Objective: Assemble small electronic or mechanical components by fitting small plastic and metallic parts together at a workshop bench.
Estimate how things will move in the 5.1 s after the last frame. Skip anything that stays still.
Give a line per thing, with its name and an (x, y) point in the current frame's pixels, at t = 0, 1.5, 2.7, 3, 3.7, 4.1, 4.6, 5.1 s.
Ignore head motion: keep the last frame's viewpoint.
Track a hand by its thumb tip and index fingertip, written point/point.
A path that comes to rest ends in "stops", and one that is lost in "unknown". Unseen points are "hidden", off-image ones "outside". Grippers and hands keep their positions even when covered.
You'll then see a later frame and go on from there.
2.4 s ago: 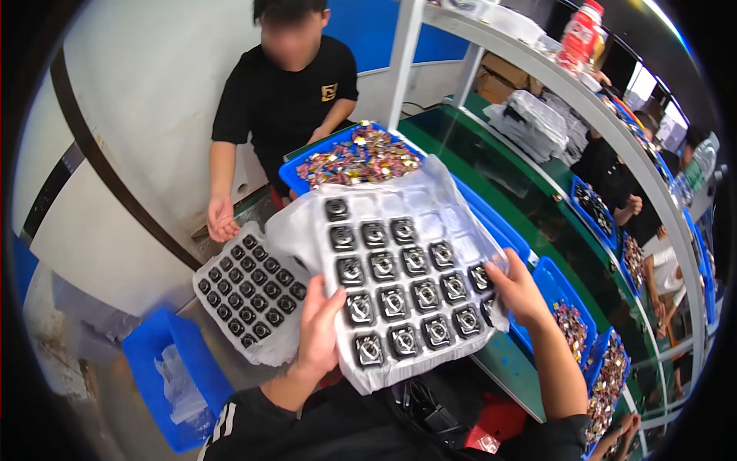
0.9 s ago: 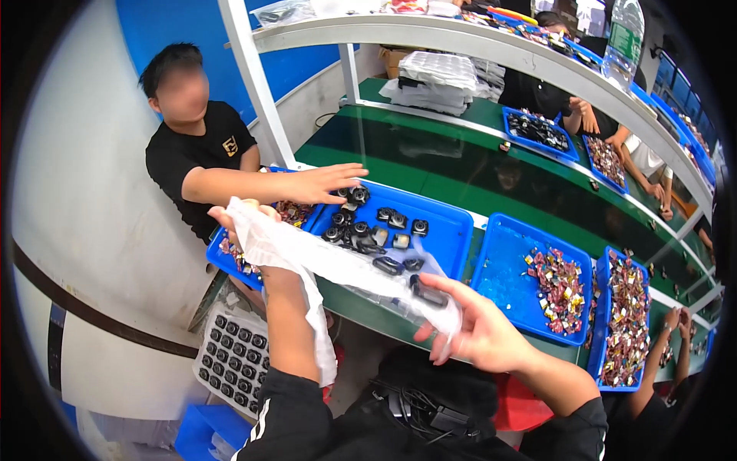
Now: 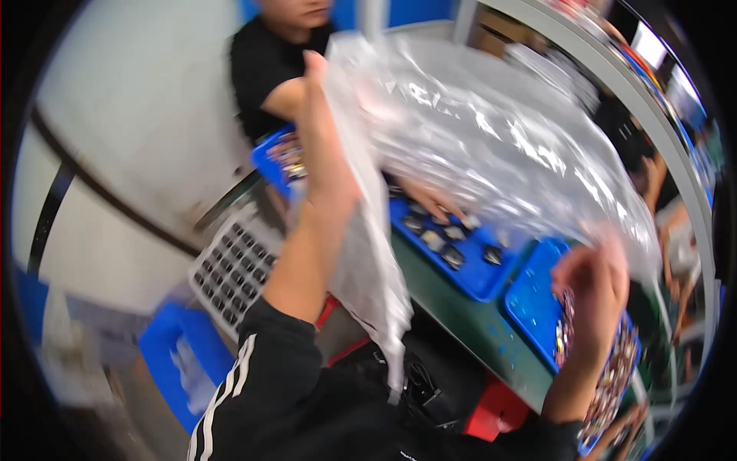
plastic parts tray with white liner: (472, 150) (186, 362) (186, 362) (186, 362) hidden hidden hidden hidden
plastic parts tray with white liner: (238, 274) (267, 268) (260, 277) (257, 277) (318, 267) (438, 241) (480, 198) (524, 180)
left hand: (308, 65)/(358, 71) (250, 304)/(243, 300) (234, 306)/(223, 293) (233, 307)/(221, 294) (239, 255)/(244, 223) (376, 149)/(388, 151) (406, 126)/(406, 112) (447, 88)/(445, 94)
right hand: (603, 241)/(576, 234) (310, 242)/(318, 237) (295, 254)/(299, 241) (300, 254)/(301, 239) (415, 290)/(419, 272) (535, 271)/(518, 270) (559, 250)/(547, 254) (555, 249)/(586, 213)

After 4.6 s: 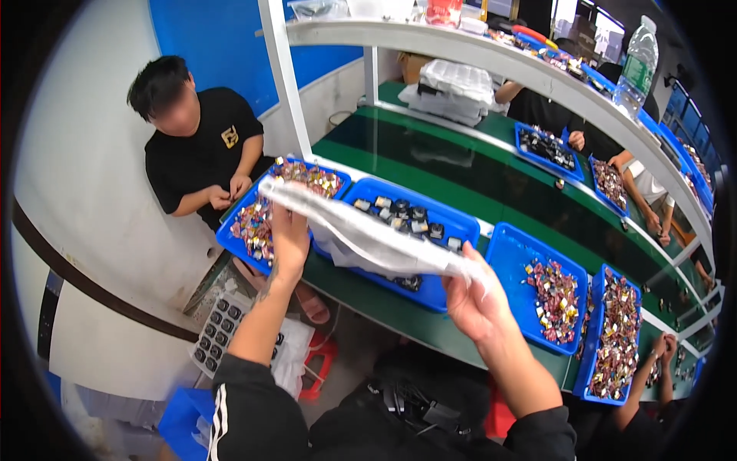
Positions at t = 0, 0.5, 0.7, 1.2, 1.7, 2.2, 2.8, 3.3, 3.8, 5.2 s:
plastic parts tray with white liner: (374, 236) (407, 208) (400, 204) (390, 176) (300, 300) (203, 444) (219, 454) stops
plastic parts tray with white liner: (236, 340) (236, 340) (236, 340) (236, 340) (236, 340) (236, 340) (247, 353) (244, 350) (239, 352) (238, 357)
left hand: (302, 200)/(300, 187) (322, 157)/(327, 159) (315, 147)/(326, 158) (309, 104)/(327, 111) (180, 364)/(204, 331) outside (251, 390)/(242, 389) (249, 391)/(243, 391) (240, 381)/(230, 379) (224, 391)/(217, 384)
right hand: (471, 246)/(459, 255) (463, 248)/(484, 203) (453, 221)/(448, 215) (457, 162)/(454, 154) (335, 372)/(305, 374) (319, 387)/(292, 397) (277, 320)/(281, 312) (271, 319)/(271, 309) (265, 327)/(264, 315) (271, 335)/(259, 323)

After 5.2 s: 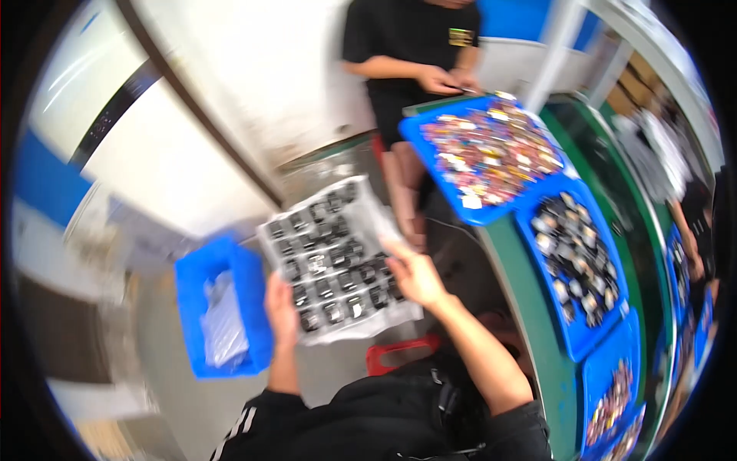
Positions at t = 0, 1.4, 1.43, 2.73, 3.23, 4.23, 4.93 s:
plastic parts tray with white liner: (334, 263) (657, 288) (657, 288) (673, 283) (666, 283) (420, 162) (192, 313)
black smartwatch case: hidden (638, 257) (638, 257) (638, 257) (638, 257) (628, 273) hidden
left hand: (285, 284)/(280, 271) (572, 141)/(588, 154) (571, 137)/(587, 154) (600, 70)/(599, 118) (669, 84)/(645, 133) outside/(352, 17) (186, 354)/(182, 345)
right hand: (390, 263)/(385, 241) (637, 335)/(635, 332) (638, 333)/(634, 331) (638, 358)/(635, 346) (643, 366)/(640, 334) (620, 275)/(625, 266) (615, 260)/(624, 238)

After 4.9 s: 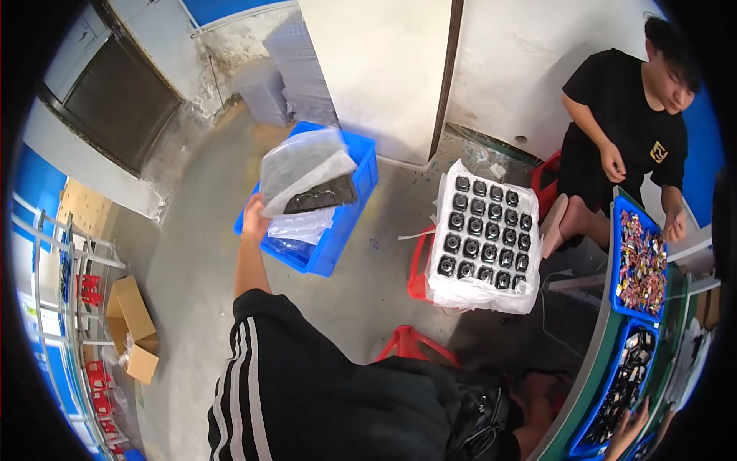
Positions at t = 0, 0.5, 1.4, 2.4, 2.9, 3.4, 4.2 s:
plastic parts tray with white liner: (307, 175) (318, 203) (318, 203) hidden hidden hidden hidden
plastic parts tray with white liner: (486, 237) (486, 237) (480, 239) (605, 335) (642, 377) (654, 379) (666, 369)
left hand: (261, 203)/(264, 192) (356, 214)/(356, 214) (438, 227)/(437, 225) (598, 267)/(604, 258) (704, 284)/(687, 302) unknown
right hand: (636, 407)/(655, 395) (545, 326)/(553, 310) (524, 262)/(529, 259) (587, 420)/(601, 408) outside/(621, 451) unknown

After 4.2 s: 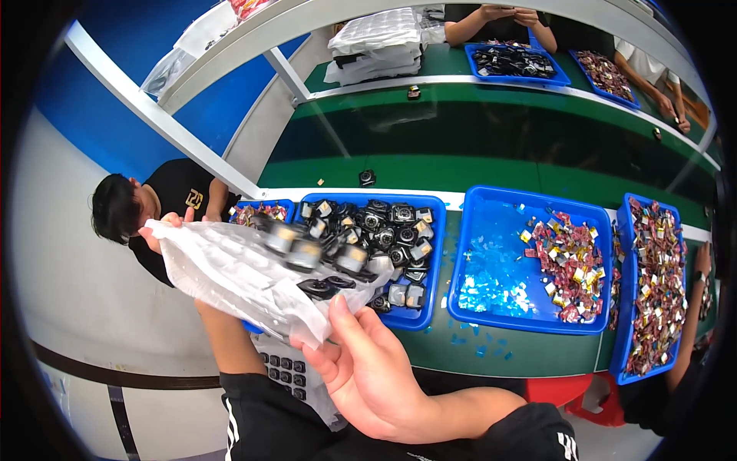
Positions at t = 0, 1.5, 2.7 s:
plastic parts tray with white liner: (265, 274) (223, 271) (232, 314)
black smartwatch case: (367, 177) (383, 178) hidden
left hand: (142, 233)/(174, 225) (115, 275)/(138, 289) (128, 256)/(154, 268)
right hand: (342, 299)/(321, 302) (384, 177)/(384, 162) (300, 287)/(278, 265)

